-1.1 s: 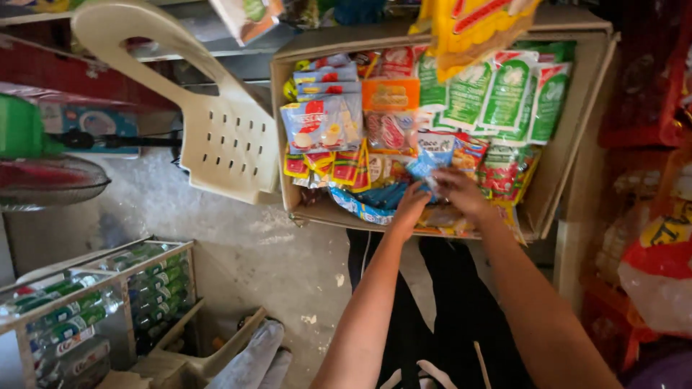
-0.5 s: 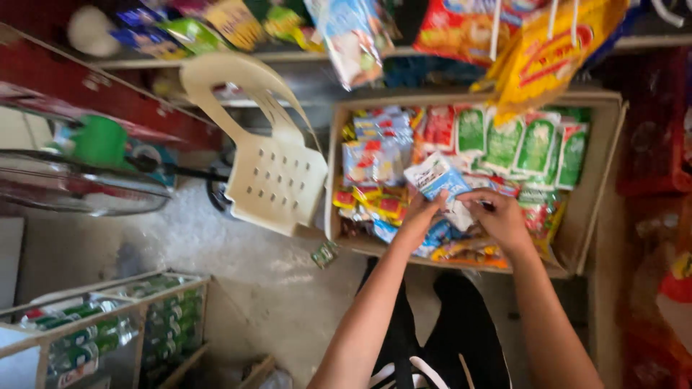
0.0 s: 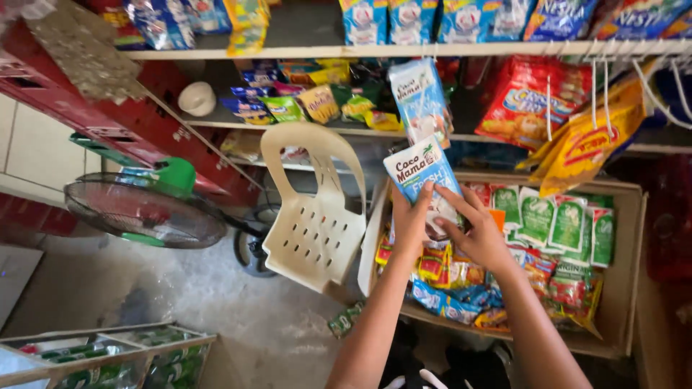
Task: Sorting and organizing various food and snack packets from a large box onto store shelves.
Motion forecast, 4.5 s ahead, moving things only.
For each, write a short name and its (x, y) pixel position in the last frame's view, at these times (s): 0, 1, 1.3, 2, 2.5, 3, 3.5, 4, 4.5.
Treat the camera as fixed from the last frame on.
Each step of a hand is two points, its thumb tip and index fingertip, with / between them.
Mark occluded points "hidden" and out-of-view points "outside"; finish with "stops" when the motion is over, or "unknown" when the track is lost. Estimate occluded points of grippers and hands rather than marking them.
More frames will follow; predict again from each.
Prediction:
blue and white Coco Mama pouch: (426, 186) (403, 142) (406, 127) (414, 117) stops
blue and white Coco Mama pouch: hidden hidden hidden (503, 261) (492, 260) (506, 252) (479, 244) (414, 194) (405, 178)
left hand: (428, 184)/(417, 170) (414, 168)/(397, 149) (417, 167)/(410, 154) (483, 277)/(485, 272) (487, 283)/(489, 289) (486, 283)/(484, 278) (475, 238)/(471, 231) (408, 183)/(396, 168) (394, 166)/(384, 150)
right hand: (439, 226)/(440, 189) (422, 168)/(429, 140) (427, 160)/(431, 130) (491, 288)/(491, 275) (492, 277)/(495, 265) (515, 273)/(511, 258) (503, 252)/(510, 237) (433, 206)/(431, 201) (419, 188)/(418, 185)

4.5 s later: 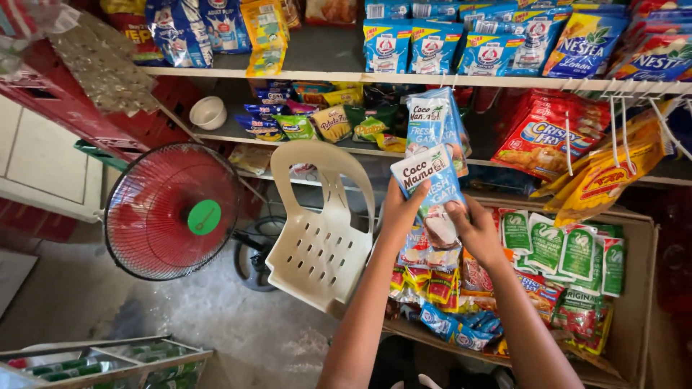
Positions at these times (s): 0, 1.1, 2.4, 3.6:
blue and white Coco Mama pouch: (430, 194) (435, 145) hidden (397, 145)
orange snack packet: hidden hidden (518, 336) (533, 305)
left hand: (427, 183)/(416, 167) (439, 200)/(423, 179) (511, 336)/(518, 317) (500, 280)/(503, 263)
right hand: (449, 205)/(446, 202) (458, 195)/(462, 178) (548, 354)/(544, 321) (581, 315)/(575, 300)

